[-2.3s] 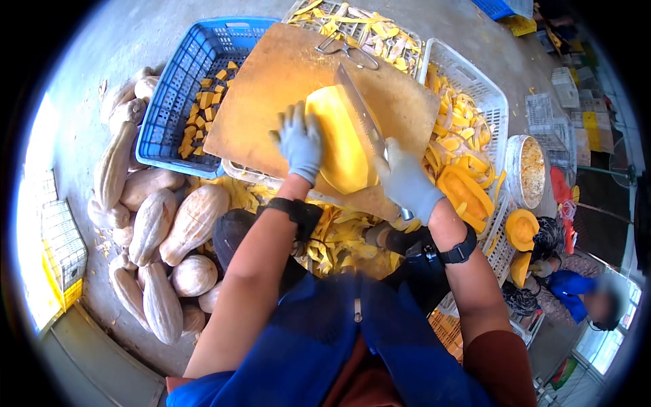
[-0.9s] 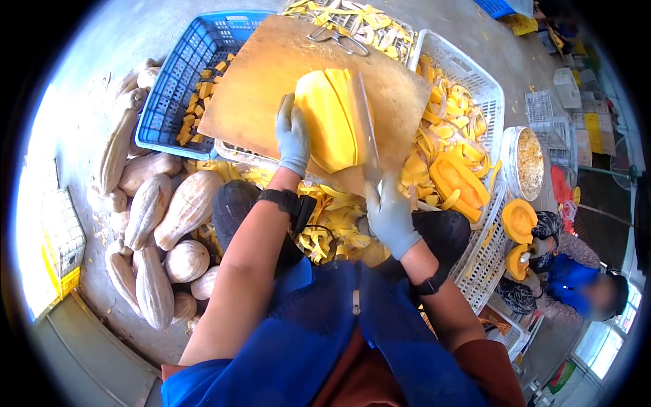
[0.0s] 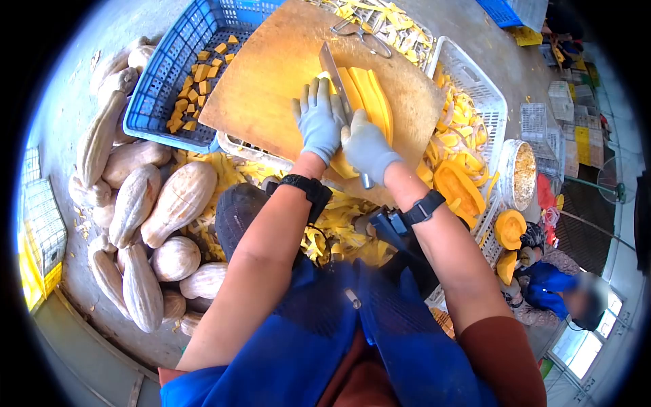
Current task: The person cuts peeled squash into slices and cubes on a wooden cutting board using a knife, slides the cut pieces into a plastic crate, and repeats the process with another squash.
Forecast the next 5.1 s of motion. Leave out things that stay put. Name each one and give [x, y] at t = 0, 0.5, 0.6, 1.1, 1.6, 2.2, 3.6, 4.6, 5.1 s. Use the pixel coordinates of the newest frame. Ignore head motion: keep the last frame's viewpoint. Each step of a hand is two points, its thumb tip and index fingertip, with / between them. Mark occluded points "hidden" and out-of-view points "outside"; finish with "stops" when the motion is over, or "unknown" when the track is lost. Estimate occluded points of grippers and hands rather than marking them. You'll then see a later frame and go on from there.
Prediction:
steel cleaver knife: [339, 92] [351, 103] [359, 132] [359, 151] [350, 134] [416, 135] [405, 109] [359, 101] [380, 92]
peeled squash half: [354, 114] [354, 114] [354, 114] [354, 114] [354, 114] [353, 123] [344, 110] stops
left hand: [336, 98]/[324, 80] [337, 97]/[326, 77] [337, 96]/[326, 76] [309, 105]/[302, 89] [343, 144]/[314, 116] [351, 141]/[316, 113] [330, 155]/[334, 98] [333, 149]/[321, 92] [326, 154]/[300, 92]
right hand: [342, 129]/[353, 124] [352, 138]/[359, 137] [362, 162]/[370, 160] [364, 192]/[372, 177] [350, 178]/[353, 173] [405, 171]/[414, 162] [419, 143]/[420, 135] [377, 132]/[381, 129] [392, 150]/[398, 141]

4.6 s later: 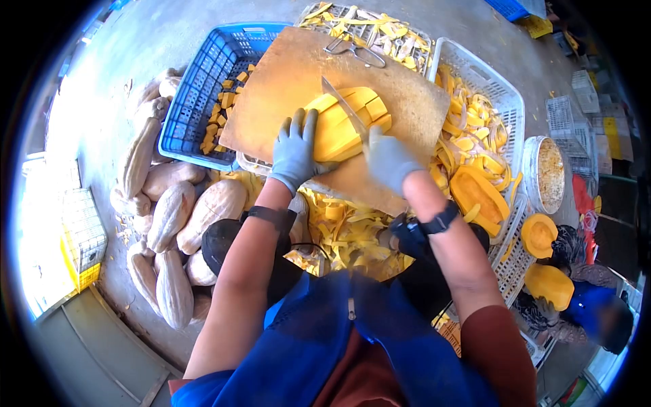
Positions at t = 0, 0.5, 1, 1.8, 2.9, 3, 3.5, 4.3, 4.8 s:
steel cleaver knife: [349, 114] [351, 101] [332, 121] [317, 129] [377, 129] [398, 125] [386, 148] [288, 104] [308, 120]
peeled squash half: [341, 124] [341, 124] [341, 124] [341, 124] [350, 122] [351, 115] [360, 118] [362, 111] [362, 111]
left hand: [333, 162]/[312, 110] [325, 166]/[294, 113] [328, 162]/[297, 115] [324, 162]/[287, 122] [356, 173]/[322, 140] [353, 167]/[325, 131] [326, 100]/[331, 81] [282, 118]/[271, 104] [288, 115]/[280, 105]
right hand: [369, 140]/[375, 138] [371, 154]/[379, 145] [349, 152]/[359, 148] [332, 162]/[343, 158] [387, 178]/[393, 172] [400, 176]/[404, 172] [387, 197]/[392, 196] [309, 146]/[318, 139] [309, 153]/[320, 148]

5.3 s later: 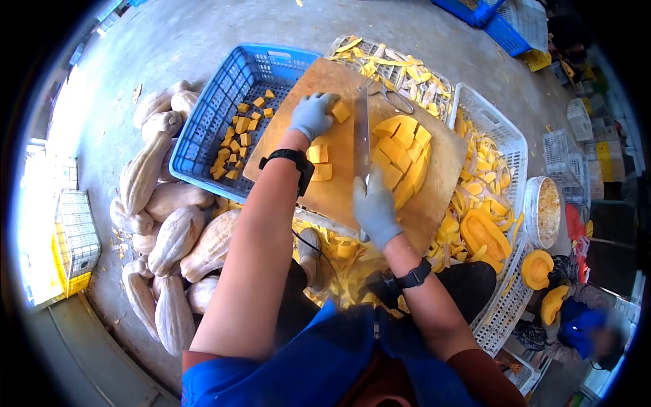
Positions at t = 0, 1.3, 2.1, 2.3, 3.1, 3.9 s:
steel cleaver knife: [362, 140] [419, 135] [430, 164] [431, 163] [417, 161] [355, 187]
peeled squash half: [397, 156] [389, 160] [380, 169] [380, 167] [383, 166] [378, 172]
left hand: [328, 116]/[335, 99] [389, 131]/[392, 119] [382, 143]/[380, 125] [390, 152]/[375, 122] [386, 149]/[378, 123] [265, 150]/[269, 142]
right hand: [357, 179]/[367, 166] [397, 176]/[401, 171] [413, 204]/[417, 196] [412, 203]/[416, 196] [406, 201]/[410, 195] [359, 230]/[365, 221]

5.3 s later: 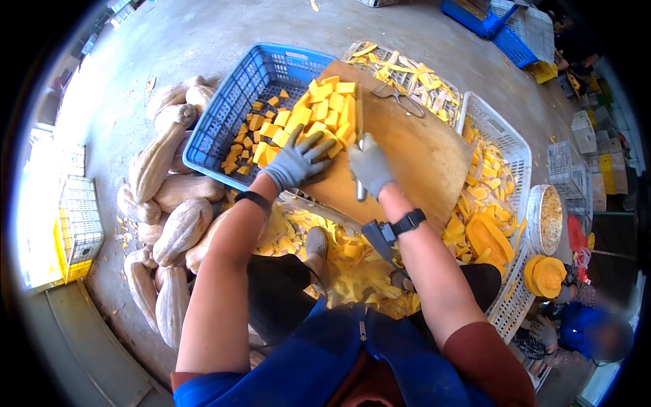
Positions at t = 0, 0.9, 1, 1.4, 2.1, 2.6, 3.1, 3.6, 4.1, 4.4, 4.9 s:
steel cleaver knife: [359, 127] [431, 188] [425, 191] [424, 192] [424, 192] [424, 192] [424, 192] [424, 192] [424, 192] [425, 190] [426, 161]
long peeled squash half: [548, 276] [548, 276] [548, 276] [550, 278] [546, 276] [534, 270] [517, 275] [391, 255] [379, 178] [377, 179] [382, 185]
left hand: [323, 172]/[330, 160] [247, 161]/[253, 148] [238, 111]/[247, 99] [393, 206]/[399, 181] [417, 312]/[417, 302] [423, 310]/[425, 301] [506, 258]/[503, 258] [369, 217]/[393, 219] [388, 164]/[347, 141] [386, 164]/[352, 146] [390, 148]/[364, 129]
right hand: [350, 145]/[353, 148] [426, 230]/[430, 217] [434, 231]/[436, 220] [536, 268]/[545, 268] [547, 274]/[551, 279] [538, 282]/[538, 281] [532, 302]/[532, 290] [424, 292]/[417, 261] [413, 209]/[421, 193] [423, 235]/[433, 213] [438, 199]/[441, 197]

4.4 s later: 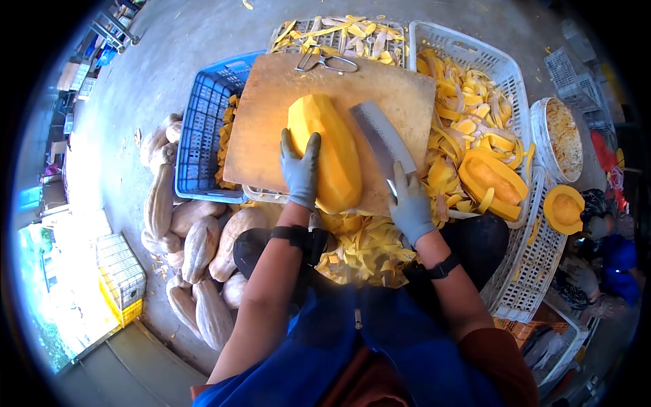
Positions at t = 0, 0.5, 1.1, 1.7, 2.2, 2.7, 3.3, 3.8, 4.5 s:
steel cleaver knife: [386, 144] [359, 116] [344, 110] [331, 105] [339, 107] [366, 166] [337, 119] [326, 116] [354, 167]
left hand: [317, 137]/[287, 131] [320, 119]/[292, 111] [322, 120]/[291, 112] [325, 121]/[297, 108] [328, 132]/[308, 115] [330, 130]/[310, 114] [311, 130]/[298, 118] [315, 131]/[300, 119] [320, 129]/[305, 116]
right hand: [393, 195]/[397, 167] [377, 154]/[384, 151] [359, 134]/[366, 137] [340, 130]/[347, 134] [354, 132]/[358, 139] [379, 208]/[387, 203] [351, 152]/[360, 144] [334, 146]/[347, 141] [368, 207]/[379, 202]

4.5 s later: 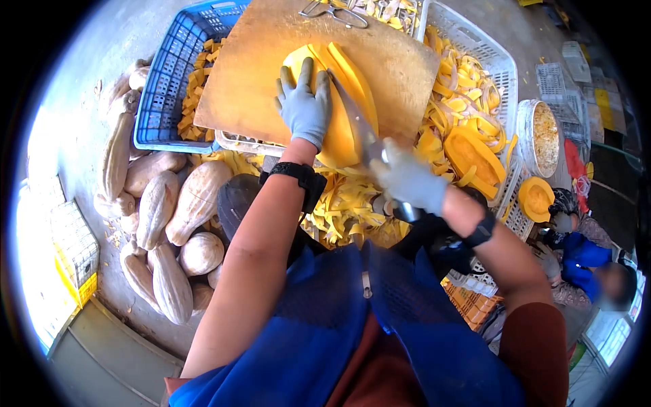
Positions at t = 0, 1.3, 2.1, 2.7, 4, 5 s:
steel cleaver knife: [357, 121] [342, 74] [330, 65] [353, 128] [284, 44] [247, 61]
long peeled squash half: [334, 106] [334, 106] [334, 106] [334, 106] [317, 91] [297, 84]
left hand: [325, 76]/[309, 60] [310, 78]/[285, 71] [316, 75]/[289, 70] [309, 76]/[288, 72] [289, 115]/[261, 81] [253, 87]/[236, 83]
right hand: [372, 164]/[381, 161] [355, 106]/[361, 101] [347, 96]/[350, 105] [364, 176]/[373, 168] [313, 72]/[324, 63] [280, 86]/[293, 74]

